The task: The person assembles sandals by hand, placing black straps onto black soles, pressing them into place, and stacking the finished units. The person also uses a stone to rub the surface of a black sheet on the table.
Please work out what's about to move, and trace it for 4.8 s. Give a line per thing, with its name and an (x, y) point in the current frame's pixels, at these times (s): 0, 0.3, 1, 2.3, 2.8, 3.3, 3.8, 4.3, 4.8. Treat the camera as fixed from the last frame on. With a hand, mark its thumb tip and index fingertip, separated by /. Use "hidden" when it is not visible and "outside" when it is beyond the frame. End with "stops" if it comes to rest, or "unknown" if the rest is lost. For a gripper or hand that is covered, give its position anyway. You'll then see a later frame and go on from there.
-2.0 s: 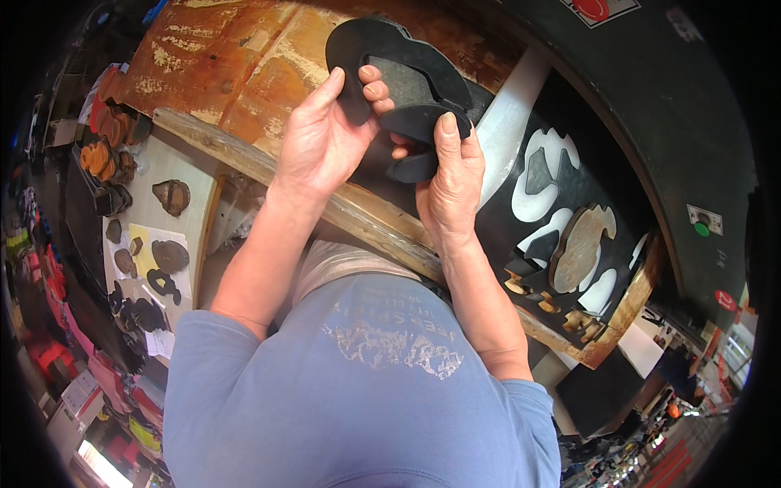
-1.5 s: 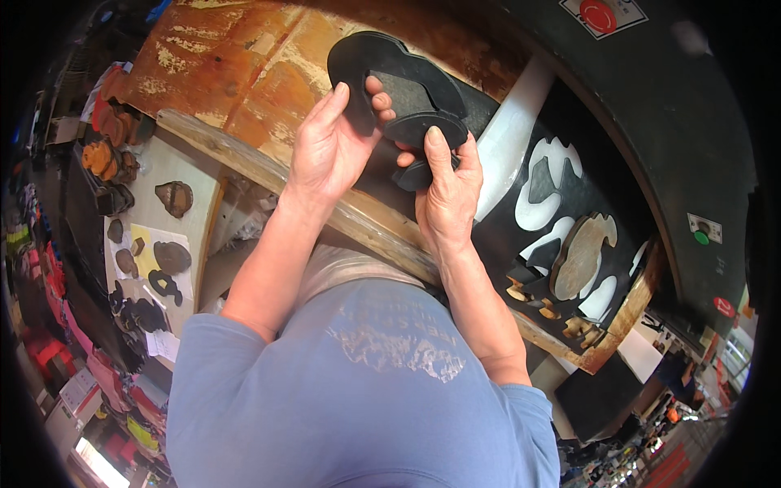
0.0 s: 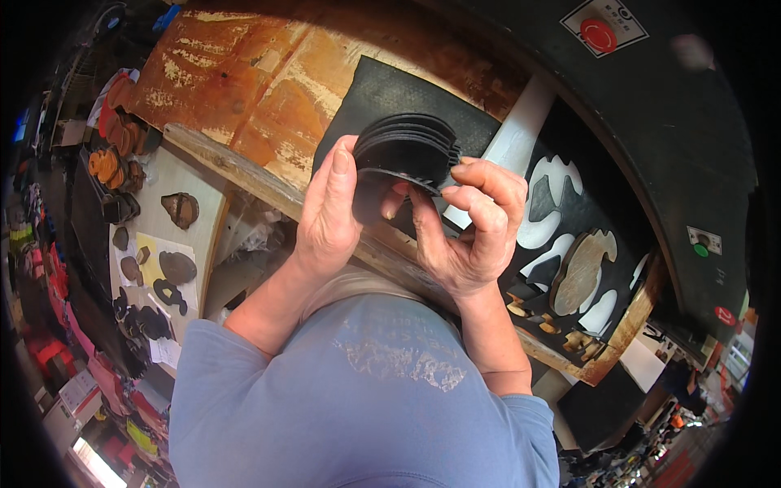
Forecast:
stack of black curved sandal straps: (403, 152) (399, 154) (399, 155) (392, 154) (392, 160) (391, 157) (388, 158) (405, 141) (412, 123)
single black curved sandal strap: hidden hidden hidden hidden hidden hidden hidden (375, 99) (298, 79)
left hand: (328, 149)/(392, 134) (333, 146)/(389, 150) (338, 148)/(390, 145) (337, 151)/(387, 145) (345, 158)/(388, 151) (344, 155)/(387, 149) (341, 146)/(384, 147) (352, 106)/(375, 123) (251, 35)/(251, 36)
right hand: (412, 192)/(447, 187) (412, 190)/(445, 193) (409, 193)/(443, 171) (412, 187)/(426, 161) (419, 193)/(426, 135) (416, 183)/(426, 145) (408, 182)/(424, 137) (418, 155)/(411, 154) (457, 96)/(428, 104)

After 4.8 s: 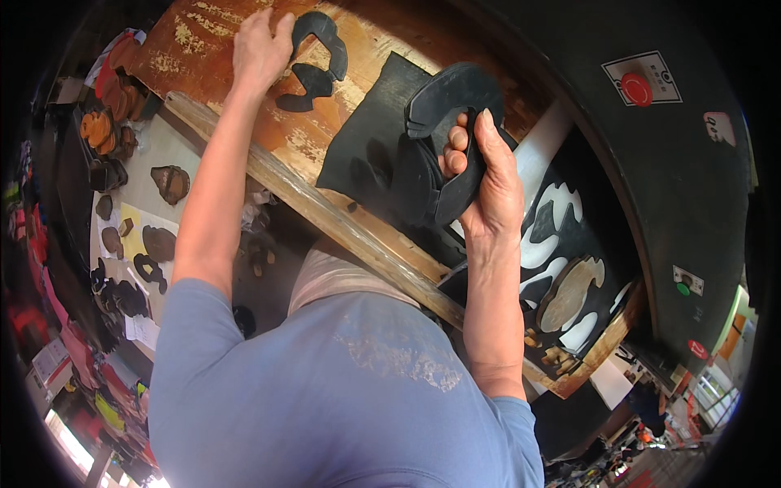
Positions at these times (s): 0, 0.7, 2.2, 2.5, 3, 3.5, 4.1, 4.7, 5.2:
stack of black curved sandal straps: (442, 134) (453, 110) (346, 191) (316, 218) (244, 132) (179, 197) (166, 220) (160, 220) (140, 172)
single black curved sandal strap: (317, 63) (321, 47) stops
stack of black curved sandal straps: (150, 271) (150, 271) (150, 271) (150, 271) (150, 271) (163, 256) (165, 256) (134, 270) (101, 264)
left hand: (279, 9)/(277, 10) (394, 155)/(398, 111) (301, 195)/(313, 177) (279, 215)/(288, 197) (157, 267)/(157, 264) (154, 258)/(152, 263) (157, 257)/(157, 259) (134, 270)/(137, 270) (106, 265)/(107, 260)
right hand: (492, 116)/(462, 118) (471, 109)/(458, 110) (384, 194)/(371, 188) (339, 215)/(336, 215) (273, 120)/(284, 120) (187, 190)/(197, 186) (170, 219)/(181, 215) (165, 222)/(174, 219) (154, 167)/(156, 158)

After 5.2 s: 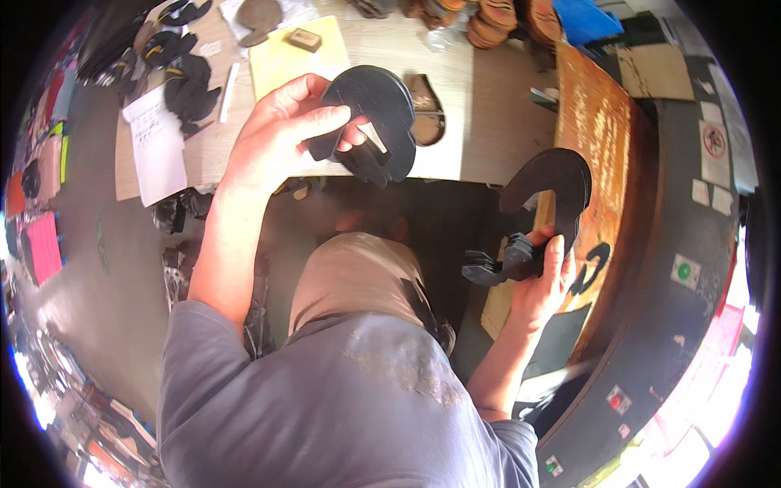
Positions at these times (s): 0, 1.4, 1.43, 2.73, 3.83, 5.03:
stack of black curved sandal straps: (549, 217) (584, 199) (584, 198) (590, 207) stops
single black curved sandal strap: (593, 266) (593, 266) (593, 266) (578, 261) (598, 200) (602, 275)
stack of black curved sandal straps: (372, 122) (539, 146) (540, 147) (574, 200) (583, 194) (580, 161)
left hand: (339, 108)/(342, 100) (519, 113)/(520, 110) (521, 116)/(523, 114) (568, 174)/(568, 170) (579, 170)/(576, 168) (566, 118)/(569, 133)
right hand: (557, 242)/(554, 225) (602, 206)/(592, 202) (602, 206)/(591, 202) (586, 264)/(591, 274) (592, 228)/(601, 210) (591, 274)/(602, 277)

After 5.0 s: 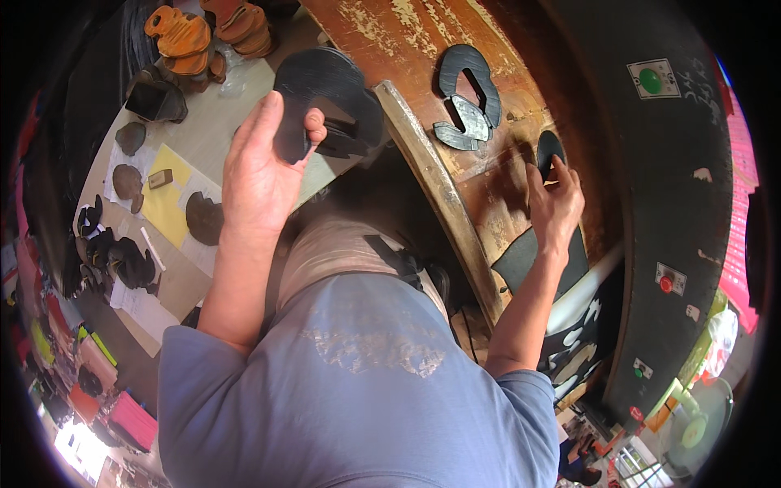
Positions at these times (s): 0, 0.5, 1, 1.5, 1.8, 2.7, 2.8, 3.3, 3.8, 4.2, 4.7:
stack of black curved sandal straps: (469, 98) (469, 98) (469, 98) (469, 98) (469, 98) (467, 95) (466, 95) (462, 91) (480, 95) (432, 126) (512, 100)
single black curved sandal strap: (549, 156) (526, 157) (526, 139) (365, 127) (362, 125) (554, 168) stops
stack of black curved sandal straps: (327, 106) (315, 111) (337, 114) (328, 99) (325, 97) (313, 116) (305, 119) (292, 123) (286, 126) (264, 154) (289, 200)
left hand: (266, 97)/(296, 94) (251, 108)/(279, 102) (278, 107)/(307, 101) (296, 117)/(325, 109) (295, 119)/(321, 111) (254, 113)/(279, 107) (250, 116)/(273, 111) (242, 124)/(265, 118) (236, 127)/(264, 118) (223, 159)/(244, 151) (254, 197)/(274, 188)
right hand: (530, 167)/(553, 157) (511, 164)/(530, 159) (500, 165)/(528, 145) (340, 191)/(365, 132) (333, 190)/(356, 131) (484, 92)/(502, 88) (476, 89)/(493, 86) (475, 88)/(489, 82) (515, 94)/(508, 85) (478, 117)/(474, 106) (532, 85)/(525, 84)

